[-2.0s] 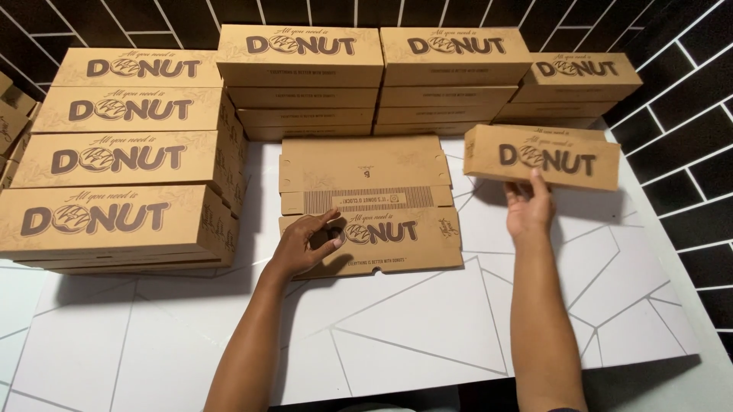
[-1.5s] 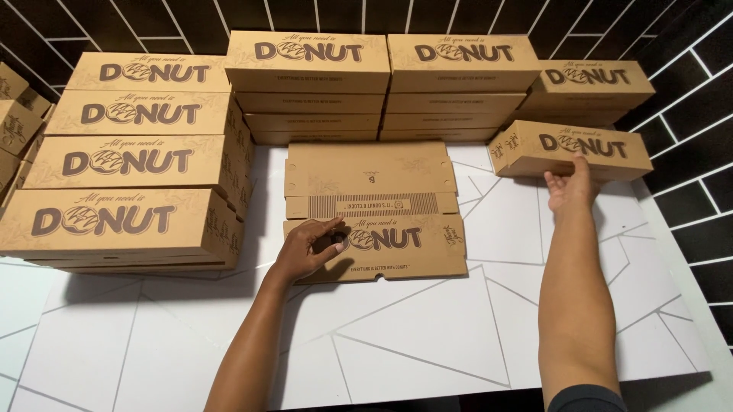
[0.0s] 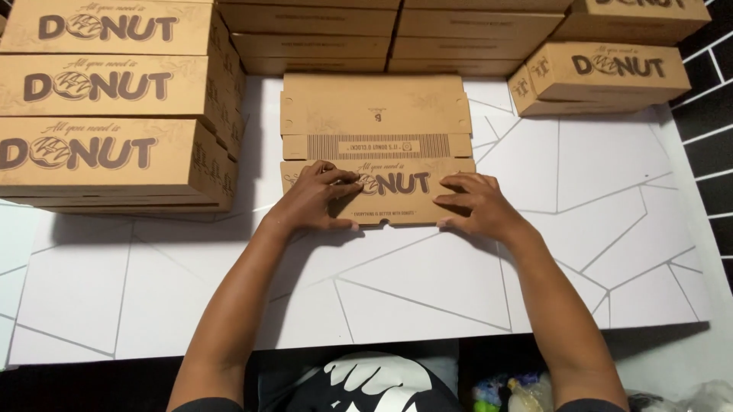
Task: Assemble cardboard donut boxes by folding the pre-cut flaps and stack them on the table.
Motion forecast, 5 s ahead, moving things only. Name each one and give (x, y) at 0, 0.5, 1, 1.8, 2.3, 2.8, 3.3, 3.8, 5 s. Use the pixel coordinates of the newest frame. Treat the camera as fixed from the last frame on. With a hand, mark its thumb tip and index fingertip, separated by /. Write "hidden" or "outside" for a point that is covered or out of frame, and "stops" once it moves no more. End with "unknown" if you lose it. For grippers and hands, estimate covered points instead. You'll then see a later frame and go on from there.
flat cardboard donut box blank: (377, 150) (378, 146) (378, 144) (379, 150) (379, 153) (388, 137) (411, 134) (405, 176) (386, 184)
left hand: (358, 228)/(359, 188) (350, 203)/(355, 194) (307, 202)/(313, 178) (304, 182)/(301, 158) (300, 180)/(308, 157) (318, 147)/(313, 128) (304, 142)/(318, 125) (291, 135)/(245, 95) (344, 271)/(345, 242)
right hand: (442, 224)/(435, 200) (448, 200)/(441, 194) (468, 191)/(450, 181) (458, 171)/(457, 146) (457, 170)/(456, 153) (464, 157)/(463, 136) (519, 137)/(530, 111) (482, 183)/(483, 181) (469, 200)/(487, 181)

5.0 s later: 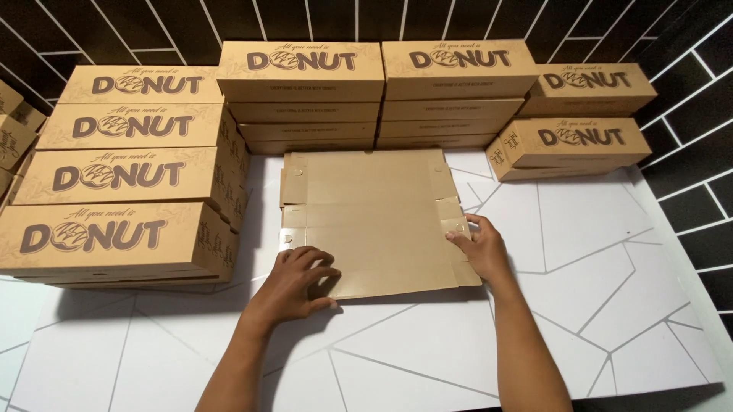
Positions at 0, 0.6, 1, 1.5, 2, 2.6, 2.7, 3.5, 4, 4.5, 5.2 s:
flat cardboard donut box blank: (372, 223) (371, 219) (371, 209) (370, 208) (372, 206) (372, 200) stops
left hand: (335, 304)/(336, 277) (342, 298)/(338, 278) (336, 267)/(334, 266) (322, 253)/(331, 231) (361, 277)/(365, 254) (359, 274)/(364, 254) (369, 271)/(373, 255) (317, 263)/(324, 252) (355, 262)/(361, 252) (371, 263)/(375, 253) (369, 261)/(374, 255)
right hand: (449, 235)/(464, 219) (439, 243)/(440, 233) (407, 265)/(410, 262) (407, 249)/(398, 235) (381, 274)/(378, 256) (389, 271)/(386, 254) (375, 271)/(373, 253) (430, 261)/(426, 248) (386, 263)/(384, 249) (375, 264)/(372, 253) (380, 265)/(378, 253)

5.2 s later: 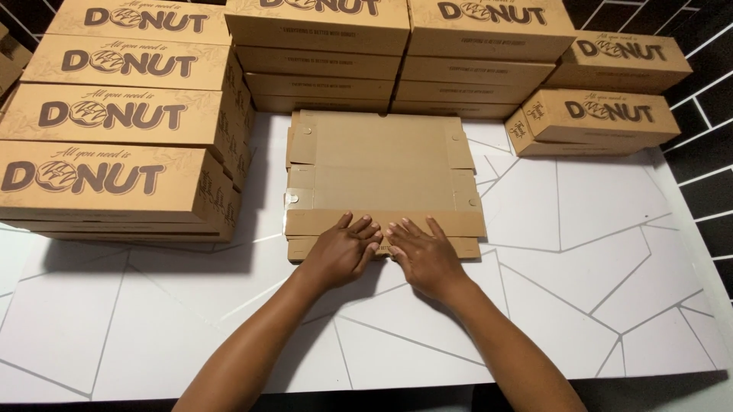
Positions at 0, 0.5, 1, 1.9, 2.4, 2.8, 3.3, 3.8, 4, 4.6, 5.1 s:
flat cardboard donut box blank: (383, 179) (382, 180) (383, 180) (387, 197) stops
left hand: (378, 245)/(383, 240) (371, 246)/(375, 240) (320, 240)/(319, 215) (301, 200)/(303, 199) (359, 226)/(354, 202) (349, 232)/(339, 200) (361, 234)/(355, 201) (383, 234)/(373, 200) (341, 234)/(336, 200) (346, 235)/(348, 207) (370, 196)/(356, 156)
right hand: (390, 251)/(387, 238) (403, 248)/(396, 239) (472, 248)/(460, 234) (468, 206)/(477, 182) (447, 223)/(439, 214) (430, 246)/(425, 237) (413, 249)/(405, 240) (394, 246)/(388, 240) (447, 240)/(439, 237) (425, 240)/(419, 236) (404, 230)/(404, 219)

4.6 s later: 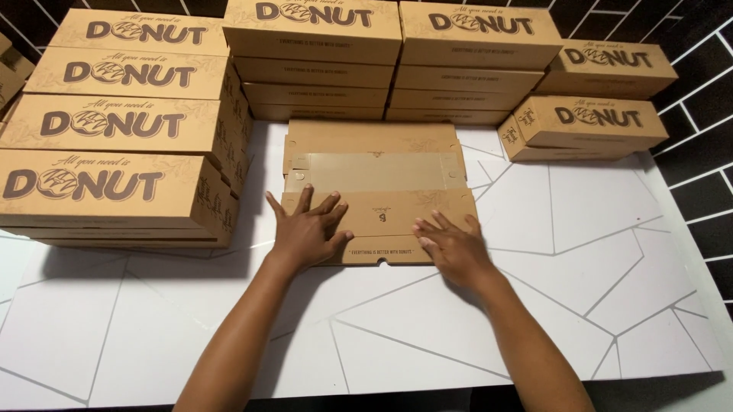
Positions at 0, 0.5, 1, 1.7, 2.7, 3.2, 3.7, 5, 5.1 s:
flat cardboard donut box blank: (378, 192) (378, 198) (377, 208) (376, 208) (378, 208) (376, 209) (378, 187) (377, 232) (376, 232)
left hand: (345, 234)/(346, 207) (368, 196)/(354, 158) (377, 211)/(373, 190) (327, 193)/(330, 178) (367, 199)/(370, 182) (339, 181)/(337, 177) (329, 146)/(331, 139) (372, 242)/(369, 208) (375, 247)/(369, 206)
right hand: (422, 238)/(416, 235) (401, 229)/(402, 219) (398, 228)/(400, 215) (425, 202)/(430, 184) (391, 196)/(386, 183) (403, 226)/(420, 195) (413, 234)/(411, 229) (395, 260)/(395, 218) (379, 262)/(386, 209)

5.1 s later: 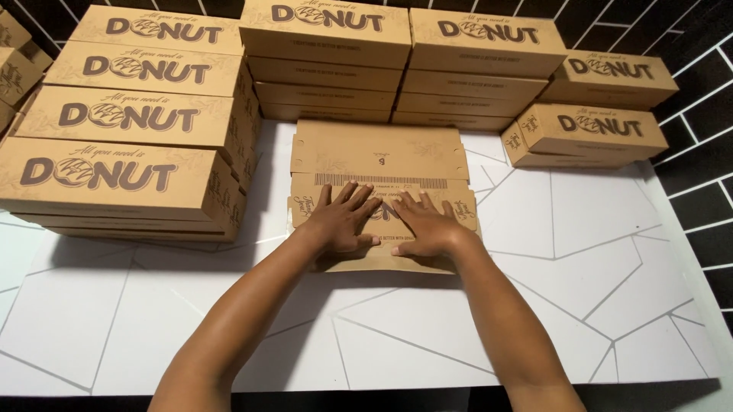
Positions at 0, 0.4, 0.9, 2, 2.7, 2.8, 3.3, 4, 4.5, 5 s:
flat cardboard donut box blank: (384, 225) (385, 227) (385, 224) (386, 224) (385, 224) (385, 224) (383, 223) (385, 207) (377, 198) (376, 198)
left hand: (383, 240)/(378, 201) (353, 234)/(344, 196) (350, 213)/(356, 193) (369, 214)/(375, 193) (343, 249)/(331, 198) (341, 247)/(332, 198) (326, 215)/(322, 182) (310, 247)/(323, 236) (324, 231)/(322, 231) (338, 239)/(351, 233)
right hand: (387, 254)/(394, 204) (430, 213)/(430, 195) (428, 211)/(413, 191) (389, 208)/(383, 192) (450, 287)/(448, 243) (450, 288)/(445, 256) (447, 280)/(443, 228) (470, 244)/(451, 236) (445, 237)/(439, 232) (449, 222)/(463, 214)

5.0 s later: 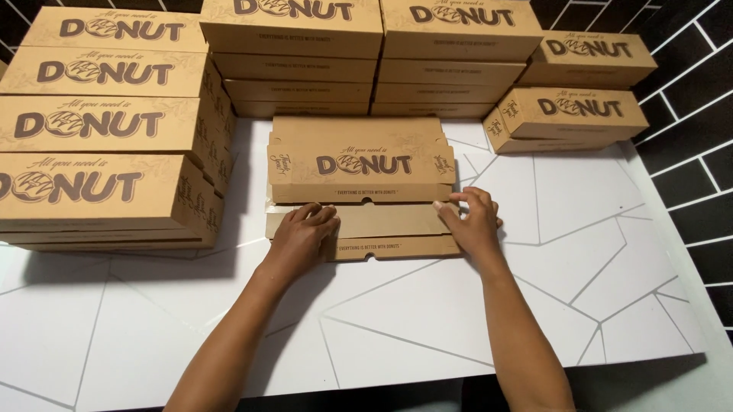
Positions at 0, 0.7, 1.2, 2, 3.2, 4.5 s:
left hand: (326, 234)/(339, 227) (355, 205)/(344, 184) (366, 217)/(343, 161) (367, 220)/(348, 173) stops
right hand: (436, 210)/(450, 201) (438, 146)/(445, 117) (451, 234)/(474, 224) (449, 245)/(467, 234) (435, 262)/(442, 251) (436, 257)/(438, 248)

